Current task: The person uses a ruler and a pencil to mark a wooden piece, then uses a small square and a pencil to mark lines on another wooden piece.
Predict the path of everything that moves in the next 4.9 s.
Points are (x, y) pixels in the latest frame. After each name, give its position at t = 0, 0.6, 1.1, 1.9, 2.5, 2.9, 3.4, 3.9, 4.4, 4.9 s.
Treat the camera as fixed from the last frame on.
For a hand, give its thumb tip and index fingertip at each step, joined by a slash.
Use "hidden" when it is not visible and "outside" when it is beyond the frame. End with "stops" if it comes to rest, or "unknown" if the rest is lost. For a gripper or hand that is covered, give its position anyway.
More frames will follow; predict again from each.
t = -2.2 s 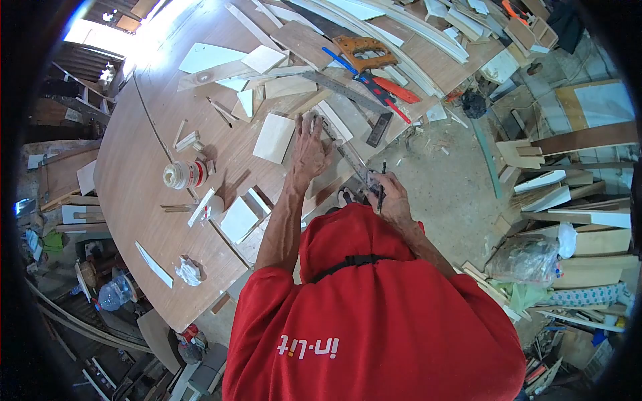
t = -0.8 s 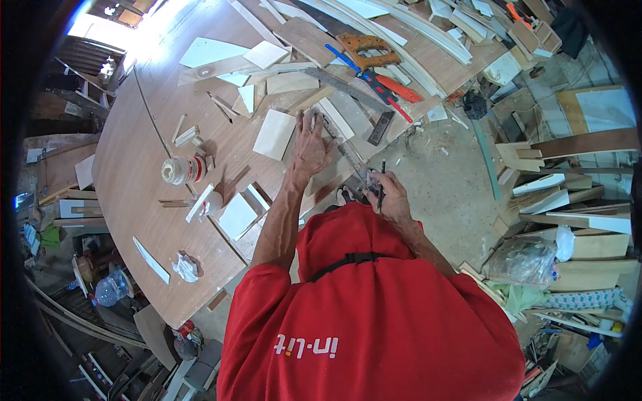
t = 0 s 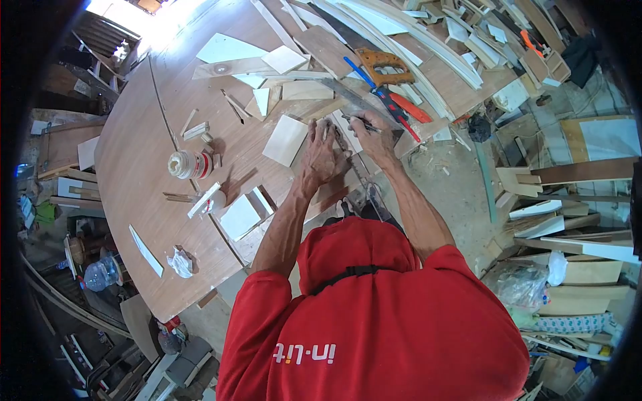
clear plastic ruler: (357, 163) (356, 163) (358, 167) (357, 164) (399, 146) (404, 138) (391, 149) (387, 161) (381, 177) (387, 159)
black pencil: (362, 123) (356, 121) (369, 144) (380, 194) (436, 172) (447, 156) (441, 156) (429, 184) (418, 197) (436, 164)
left hand: (346, 153)/(330, 125) (349, 152)/(334, 127) (346, 153)/(332, 125) (344, 154)/(330, 126) (360, 142)/(327, 119) (357, 147)/(332, 117) (344, 159)/(335, 137) (344, 157)/(328, 138) (347, 163)/(334, 140) (353, 181)/(341, 146)
right hand: (355, 117)/(353, 118) (347, 119)/(346, 116) (362, 140)/(361, 140) (374, 193)/(377, 192) (428, 167)/(425, 167) (438, 152)/(435, 151) (432, 154)/(430, 154) (419, 183)/(417, 185) (408, 196)/(407, 199) (424, 163)/(428, 165)

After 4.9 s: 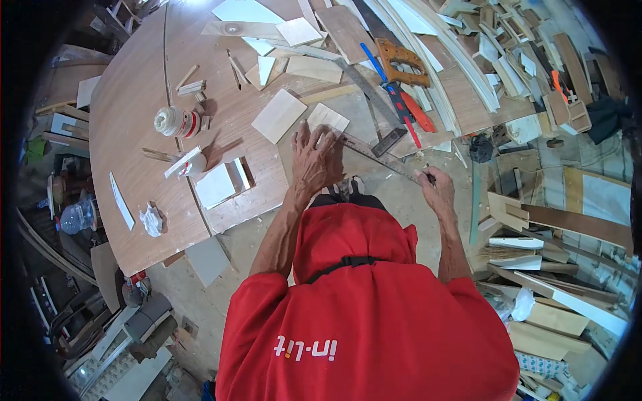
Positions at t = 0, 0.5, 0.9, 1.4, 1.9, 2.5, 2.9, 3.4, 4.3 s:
black pencil: (429, 176) (429, 176) (430, 176) (430, 178) (431, 179) (430, 177) (431, 177) (431, 177) (361, 132)
pale wooden piece with pencil lines: (323, 126) (321, 132) (318, 133) (316, 137) stops
left hand: (339, 172)/(335, 135) (338, 177)/(334, 139) (340, 176)/(333, 140) (336, 180)/(334, 148) stops
right hand: (417, 173)/(421, 175) (417, 174)/(421, 175) (418, 173)/(420, 174) (417, 176)/(420, 176) (419, 175)/(420, 176) (418, 174)/(420, 175) (418, 174)/(420, 175) (420, 176)/(420, 176) (352, 131)/(349, 136)

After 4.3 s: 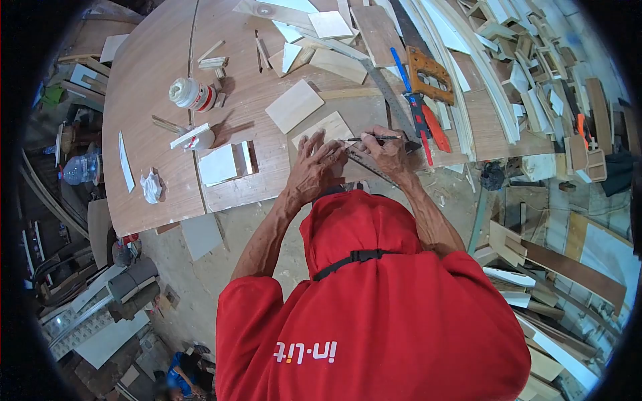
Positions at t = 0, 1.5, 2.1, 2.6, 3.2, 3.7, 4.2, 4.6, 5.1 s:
clear plastic ruler: (381, 171) (382, 172) (388, 169) (369, 180) (362, 185) (380, 181) (409, 160) (404, 149) (400, 143)
black pencil: (374, 138) (414, 192) (413, 209) (396, 214) (388, 219) (402, 217) (443, 200) (451, 172) (449, 154)
pale wooden piece with pencil lines: (324, 136) (325, 136) (333, 128) (340, 122) (339, 123) (339, 122) (343, 129) (338, 131) (338, 132)
left hand: (341, 183)/(346, 147) (342, 182)/(344, 147) (336, 161)/(315, 123) (338, 160)/(323, 131) (332, 166)/(329, 141) (339, 161)/(331, 133) (339, 153)/(334, 116) (344, 170)/(345, 143) (364, 184)/(357, 149)
right hand: (365, 136)/(361, 139) (402, 196)/(409, 182) (398, 206)/(407, 194) (382, 213)/(390, 201) (372, 219)/(380, 207) (385, 215)/(394, 203) (430, 198)/(439, 184) (439, 172)/(440, 154) (441, 159)/(436, 145)

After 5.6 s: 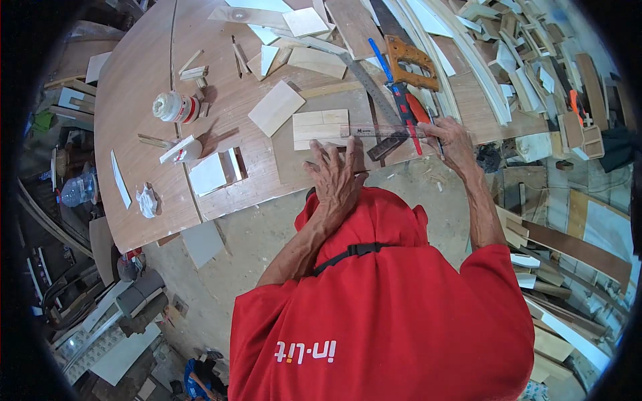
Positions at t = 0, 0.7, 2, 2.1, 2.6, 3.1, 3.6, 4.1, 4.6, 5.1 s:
clear plastic ruler: (384, 130) (382, 131) (381, 131) (381, 131) (381, 131) (381, 131) (379, 130) (348, 135) (379, 131) (384, 132)
black pencil: (435, 135) (434, 133) (434, 134) (433, 134) (433, 133) (433, 133) (434, 134) (401, 135) (434, 143) (437, 138)
left hand: (363, 177)/(351, 139) (363, 174)/(354, 140) (364, 174)/(353, 139) (364, 174)/(355, 141) (364, 174)/(353, 141) (363, 175)/(353, 141) (359, 175)/(341, 144) (349, 180)/(327, 152) (346, 176)/(333, 151) (345, 167)/(341, 145)
right hand: (429, 139)/(423, 125) (426, 139)/(420, 126) (425, 138)/(419, 124) (424, 138)/(418, 125) (425, 138)/(419, 125) (425, 138)/(419, 124) (423, 139)/(416, 126) (389, 142)/(383, 127) (421, 145)/(418, 129) (425, 144)/(422, 130)

